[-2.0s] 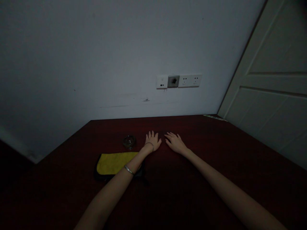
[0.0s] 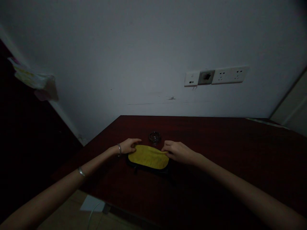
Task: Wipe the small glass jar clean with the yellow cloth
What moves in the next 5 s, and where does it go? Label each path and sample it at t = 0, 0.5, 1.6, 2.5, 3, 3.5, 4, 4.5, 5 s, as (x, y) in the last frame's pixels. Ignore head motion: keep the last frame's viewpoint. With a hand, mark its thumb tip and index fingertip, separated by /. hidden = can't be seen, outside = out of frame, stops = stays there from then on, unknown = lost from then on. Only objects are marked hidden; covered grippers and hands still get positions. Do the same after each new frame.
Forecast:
yellow cloth with black trim: (148, 158) (152, 144) (156, 142) (156, 143) (156, 141) (155, 141) (154, 142) (160, 140) (193, 143)
small glass jar: (155, 138) (155, 138) (155, 138) (155, 138) (154, 133) (155, 132) (154, 132) (159, 131) (192, 132)
left hand: (134, 150)/(141, 142) (131, 138)/(134, 138) (144, 137)/(146, 134) (145, 141)/(146, 139) (144, 133)/(147, 132) (147, 129)/(152, 132) (148, 131)/(152, 130) (153, 129)/(157, 128) (184, 129)/(185, 127)
right hand: (166, 153)/(162, 154) (170, 142)/(167, 143) (168, 134)/(165, 133) (165, 138)/(162, 134) (160, 130)/(160, 128) (160, 129)/(156, 130) (158, 129)/(154, 130) unknown

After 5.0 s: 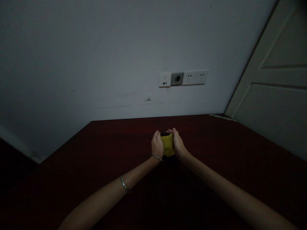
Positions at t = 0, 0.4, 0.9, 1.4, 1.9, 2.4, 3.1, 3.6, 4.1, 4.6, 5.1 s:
yellow cloth with black trim: (168, 146) (174, 151) (174, 152) (174, 152) (174, 152) (175, 153) (176, 155) (179, 143) (179, 129) (176, 119) (172, 119)
small glass jar: (166, 135) (173, 139) (173, 140) (174, 141) (174, 141) (171, 146) stops
left hand: (157, 133)/(159, 131) (166, 137)/(166, 134) (166, 138)/(166, 136) (168, 139)/(166, 137) (167, 140)/(167, 139) (169, 144)/(170, 135) (172, 145)/(174, 134) (178, 129)/(175, 113) (174, 122)/(173, 111) (174, 118)/(174, 113) (169, 122)/(167, 116)
right hand: (173, 129)/(165, 130) (179, 134)/(171, 135) (178, 135)/(171, 138) (177, 135)/(170, 138) (177, 134)/(170, 137) (181, 143)/(176, 139) (188, 137)/(181, 133) (181, 150)/(182, 128) (190, 127)/(191, 119) (185, 116)/(178, 115) (180, 125)/(177, 113)

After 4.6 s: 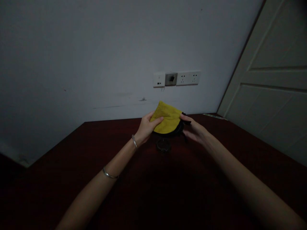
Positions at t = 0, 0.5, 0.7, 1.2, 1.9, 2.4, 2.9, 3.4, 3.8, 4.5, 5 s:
yellow cloth with black trim: (168, 119) (165, 120) (166, 119) (166, 130) (171, 130) (164, 143) (161, 143) (161, 146) (162, 147) (164, 145) (164, 140)
left hand: (166, 119)/(165, 113) (161, 122)/(160, 116) (153, 117)/(158, 118) (159, 129)/(161, 125) (159, 141)/(153, 125) (165, 155)/(159, 130) (167, 156)/(159, 134) (167, 155)/(161, 137) stops
right hand: (176, 116)/(170, 115) (172, 125)/(169, 113) (174, 124)/(171, 114) (181, 135)/(171, 131) (174, 134)/(167, 125) (173, 142)/(164, 144) (170, 146)/(165, 149) (167, 143)/(167, 146) (164, 142)/(163, 145) (162, 147)/(163, 146) (164, 138)/(163, 140)

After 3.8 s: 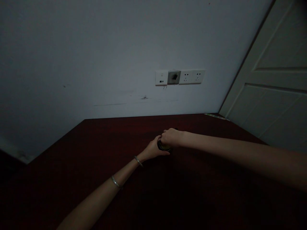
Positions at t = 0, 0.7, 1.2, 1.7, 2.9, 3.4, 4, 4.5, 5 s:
yellow cloth with black trim: (164, 146) (166, 145) (167, 139) (163, 137) hidden hidden (166, 144) (170, 131) (166, 146)
right hand: (166, 142)/(165, 144) (164, 147)/(166, 146) (167, 138)/(166, 139) (172, 140)/(164, 140) unknown

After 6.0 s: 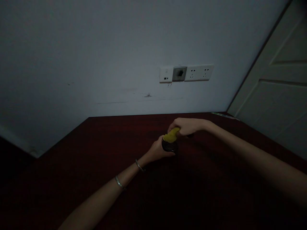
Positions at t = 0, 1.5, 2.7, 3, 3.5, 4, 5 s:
yellow cloth with black trim: (172, 135) (175, 143) (184, 139) (185, 137) (187, 132) (179, 135) (169, 145)
left hand: (174, 155)/(168, 137) (175, 156)/(168, 137) (177, 154)/(166, 133) (175, 153)/(163, 131) (171, 155)/(164, 131) (172, 156)/(165, 131) (172, 154)/(168, 136)
right hand: (180, 136)/(170, 138) (178, 140)/(173, 145) (183, 137)/(177, 133) (185, 135)/(179, 130) (189, 131)/(181, 125) (183, 140)/(173, 131) (168, 142)/(167, 145)

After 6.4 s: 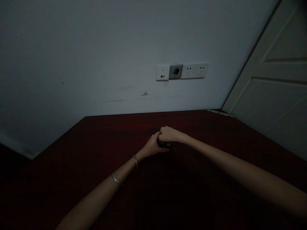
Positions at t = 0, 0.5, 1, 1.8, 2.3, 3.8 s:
yellow cloth with black trim: (166, 144) (165, 142) (166, 137) (166, 143) (166, 140) (176, 126)
left hand: (168, 151)/(163, 134) (168, 152)/(163, 134) (168, 153)/(163, 134) (168, 152)/(163, 133) (168, 152)/(163, 134) (169, 153)/(160, 128)
right hand: (161, 137)/(161, 138) (163, 136)/(163, 139) (167, 130)/(168, 134) (162, 137)/(164, 140) (165, 135)/(166, 136) (178, 125)/(174, 123)

